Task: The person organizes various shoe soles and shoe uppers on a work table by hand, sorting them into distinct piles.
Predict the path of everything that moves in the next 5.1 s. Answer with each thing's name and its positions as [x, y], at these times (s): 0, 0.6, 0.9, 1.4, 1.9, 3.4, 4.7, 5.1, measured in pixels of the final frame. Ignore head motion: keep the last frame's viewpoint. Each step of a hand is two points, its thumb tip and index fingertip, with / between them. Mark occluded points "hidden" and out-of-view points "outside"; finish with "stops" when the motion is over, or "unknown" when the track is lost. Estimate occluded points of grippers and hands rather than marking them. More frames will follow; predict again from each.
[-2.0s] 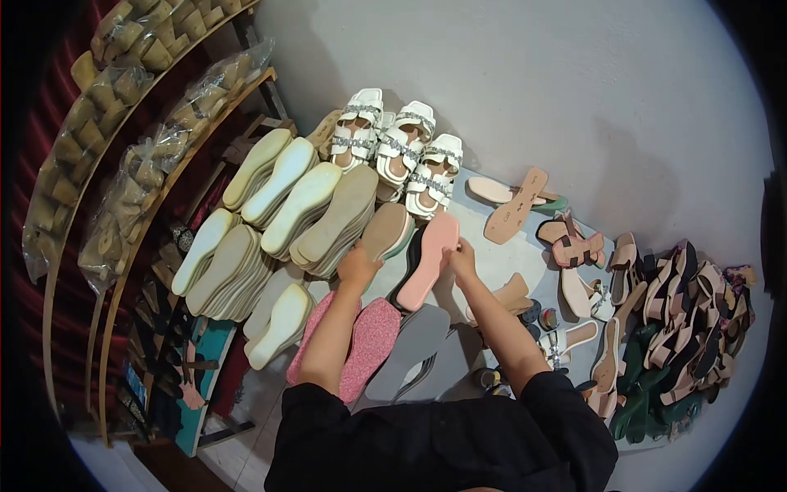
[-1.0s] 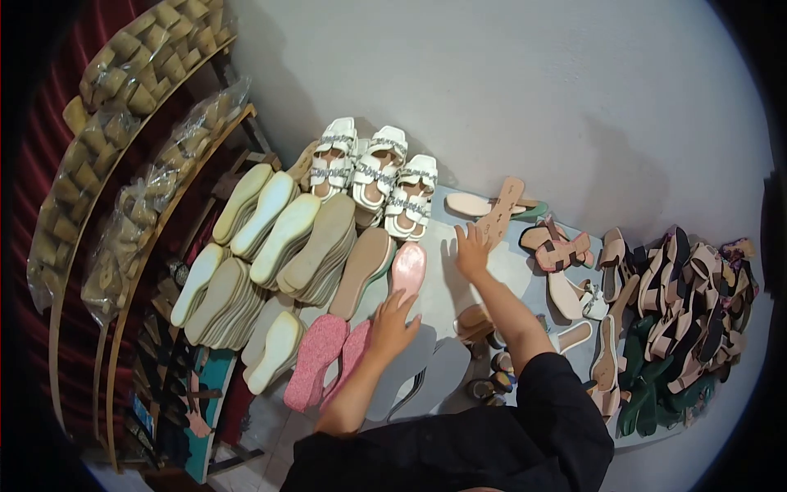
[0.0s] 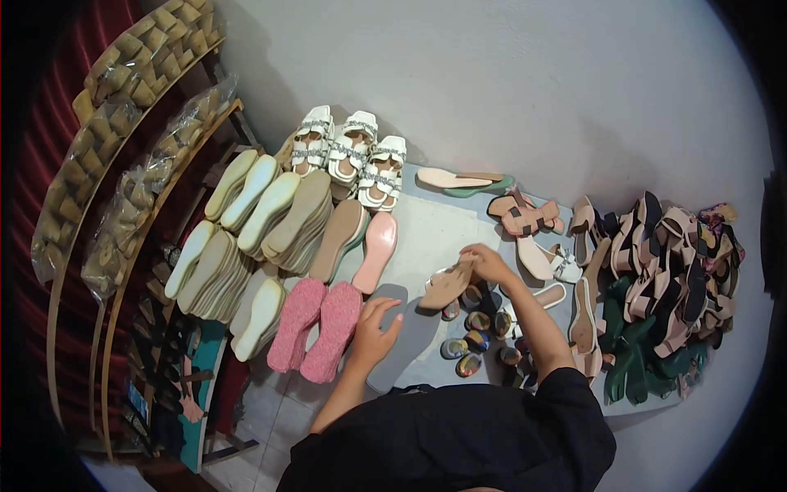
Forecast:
gray insole with tan underside: [448, 283] [459, 267] [463, 281] [411, 340] [412, 333] [406, 341] stops
cream insole: [534, 258] [534, 258] [534, 258] [534, 258] [534, 258] [538, 262] [357, 301] [369, 302]
left hand: [397, 316]/[394, 303] [394, 359]/[389, 346] [395, 335]/[391, 324] [392, 335]/[386, 323] [406, 374]/[397, 348] [516, 333]/[518, 324] [377, 303]/[373, 294] [386, 306]/[384, 295]
right hand: [477, 266]/[464, 252] [472, 280]/[469, 269] [477, 298]/[488, 282] [426, 342]/[432, 336] [423, 342]/[431, 349] [540, 284]/[545, 264] [451, 230]/[452, 215] [435, 182]/[441, 171]

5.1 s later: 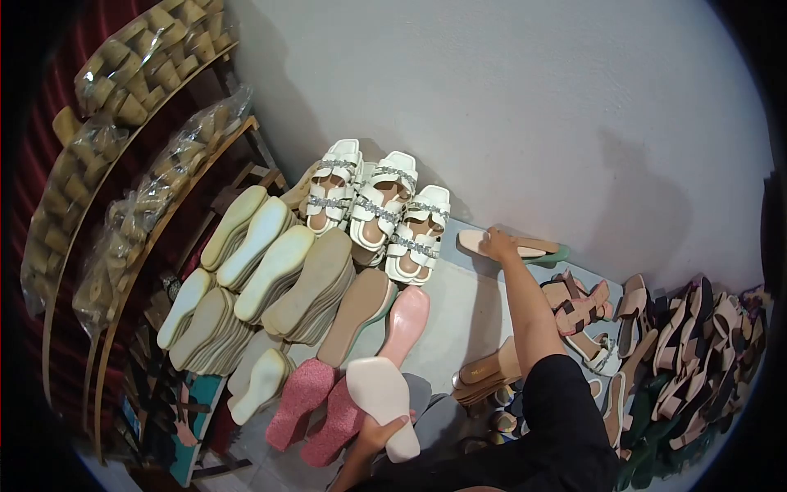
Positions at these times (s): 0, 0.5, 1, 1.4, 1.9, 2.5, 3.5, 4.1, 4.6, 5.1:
cream insole: [385, 406] [402, 412] [403, 453] [360, 340] [359, 312] [402, 344] [379, 387] [379, 387] [406, 343] [412, 342]
cream insole: [499, 246] [525, 270] [509, 390] [456, 403] [436, 385] [456, 379] [386, 325] [356, 313] stops
left hand: [404, 418]/[403, 403] [428, 419]/[411, 398] [415, 451]/[361, 420] [366, 364]/[343, 332] [361, 333]/[347, 312] [403, 363]/[387, 343] [375, 366]/[355, 338] [377, 353]/[354, 323] [402, 369]/[379, 336] [430, 363]/[407, 339]
right hand: [479, 248]/[488, 234] [528, 266]/[534, 252] [532, 385]/[538, 367] [478, 401]/[484, 388] [454, 383]/[465, 367] [476, 378]/[487, 366] [444, 380]/[461, 357] [478, 396]/[487, 377] [516, 416]/[524, 399] [562, 448]/[564, 437]

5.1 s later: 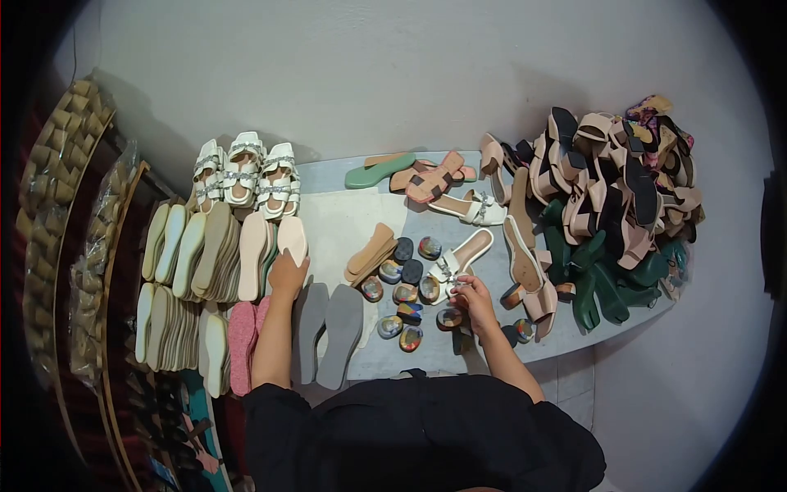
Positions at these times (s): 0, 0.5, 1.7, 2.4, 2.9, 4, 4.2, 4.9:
green insole: [379, 171] [379, 171] [382, 174] [379, 178] [384, 276] stops
black insole with tan underside: [406, 181] [406, 181] [426, 232] [491, 181] [506, 252] [345, 306] [325, 313] [259, 247]
green insole with tan underside: hidden hidden [437, 219] [469, 269] [498, 316] [464, 283] [464, 282] [303, 260]
left hand: [308, 261]/[286, 251] [380, 219]/[368, 205] [377, 188]/[365, 168] [349, 163]/[339, 154] [431, 262]/[419, 244] [377, 325]/[341, 309] [347, 335]/[299, 312] [261, 269]/[235, 249]
right hand: [459, 288]/[458, 279] [459, 205]/[457, 196] [456, 224]/[435, 217] [488, 196]/[500, 180] [514, 260]/[519, 245] [457, 327]/[479, 286] [455, 326]/[480, 286] [306, 296]/[317, 262]

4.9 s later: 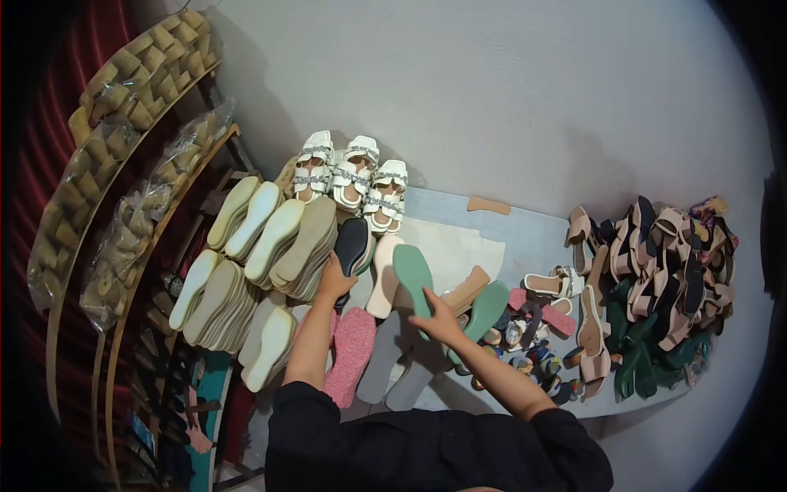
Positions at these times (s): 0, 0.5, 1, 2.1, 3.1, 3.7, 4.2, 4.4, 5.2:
green insole: [480, 319] [480, 319] [479, 320] [386, 267] stops
green insole with tan underside: [416, 284] [386, 270] [388, 264] hidden hidden hidden hidden hidden hidden
left hand: [354, 278]/[328, 250] [357, 285]/[343, 258] [396, 296]/[386, 268] [330, 347]/[325, 333] [458, 367]/[462, 351] [542, 401]/[544, 385] [543, 412]/[542, 396] [533, 388]/[530, 373] [466, 302]/[452, 286]
right hand: [412, 320]/[426, 289] [382, 288]/[402, 269] [462, 332]/[493, 315] [380, 276]/[395, 259] [543, 387]/[553, 381] [586, 414]/[595, 405] [589, 407]/[595, 396] [579, 385]/[583, 375] [561, 343]/[568, 325]

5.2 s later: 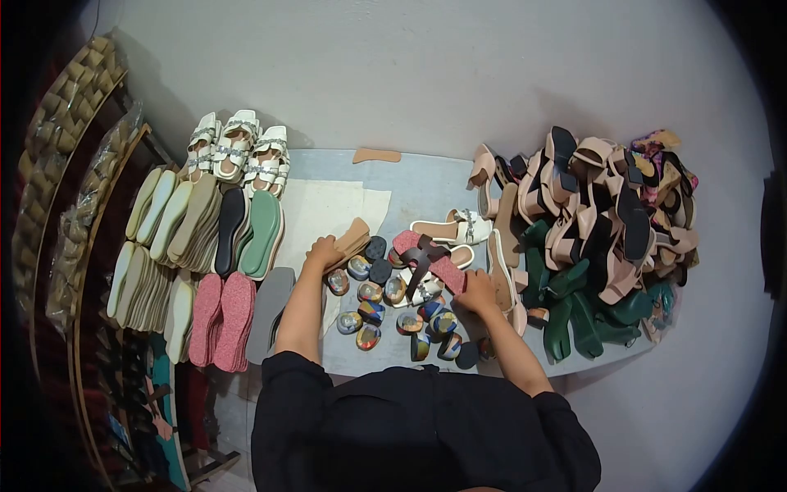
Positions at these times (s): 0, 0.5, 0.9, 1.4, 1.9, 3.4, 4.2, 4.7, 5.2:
pink speckled sandal with brown straps: [433, 262] [454, 260] [448, 261] [456, 264] [455, 264] [463, 260] [458, 258] [458, 249] [421, 284]
bunch of tan half-insole pieces: [346, 240] [343, 237] [346, 236] [340, 232] [346, 243] [296, 234] stops
bunch of tan half-insole pieces: [350, 251] [350, 251] [350, 251] [350, 251] [350, 251] [350, 251] [309, 226] [316, 246] [316, 246]
left hand: [344, 257]/[333, 241] [342, 254]/[330, 242] [353, 254]/[342, 251] [347, 238]/[342, 245] [352, 261]/[346, 251] [356, 274]/[345, 252] [318, 239]/[312, 229] [397, 264]/[396, 252] [428, 304]/[427, 312]
right hand: [460, 297]/[468, 275] [487, 281]/[487, 273] [480, 283]/[481, 274] [486, 285]/[488, 280] [485, 286]/[487, 281] [493, 283]/[495, 278] [489, 282]/[492, 275] [476, 295]/[481, 280] [452, 331]/[452, 305]

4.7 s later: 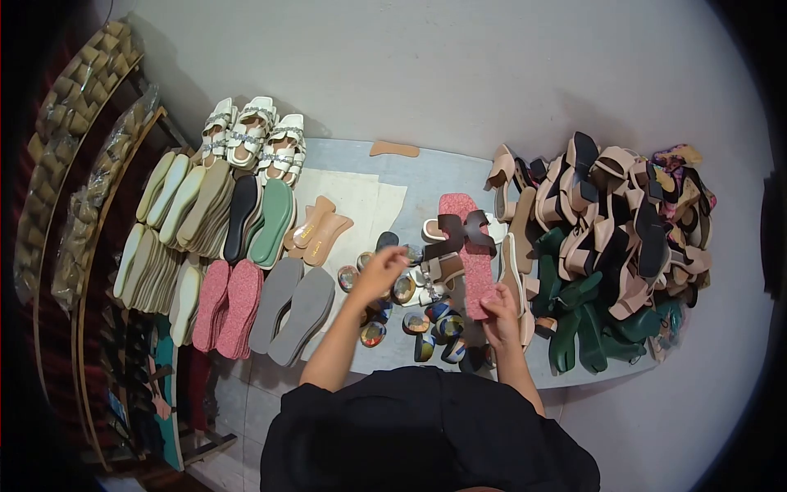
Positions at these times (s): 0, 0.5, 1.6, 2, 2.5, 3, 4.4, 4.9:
pink speckled sandal with brown straps: [471, 252] [428, 282] [313, 344] [265, 320] [242, 308] stops
left hand: [407, 263]/[407, 251] [436, 308]/[434, 315] [303, 368]/[288, 353] [250, 349]/[243, 335] [226, 322]/[225, 312] [224, 318]/[216, 308] [308, 251]/[306, 242] [330, 251]/[317, 236]
right hand: [485, 301]/[492, 286] [457, 336]/[460, 310] [347, 391]/[337, 371] [288, 369]/[281, 351] [268, 345]/[267, 328] [322, 328]/[325, 315] [398, 306]/[397, 298] [368, 256]/[367, 252]

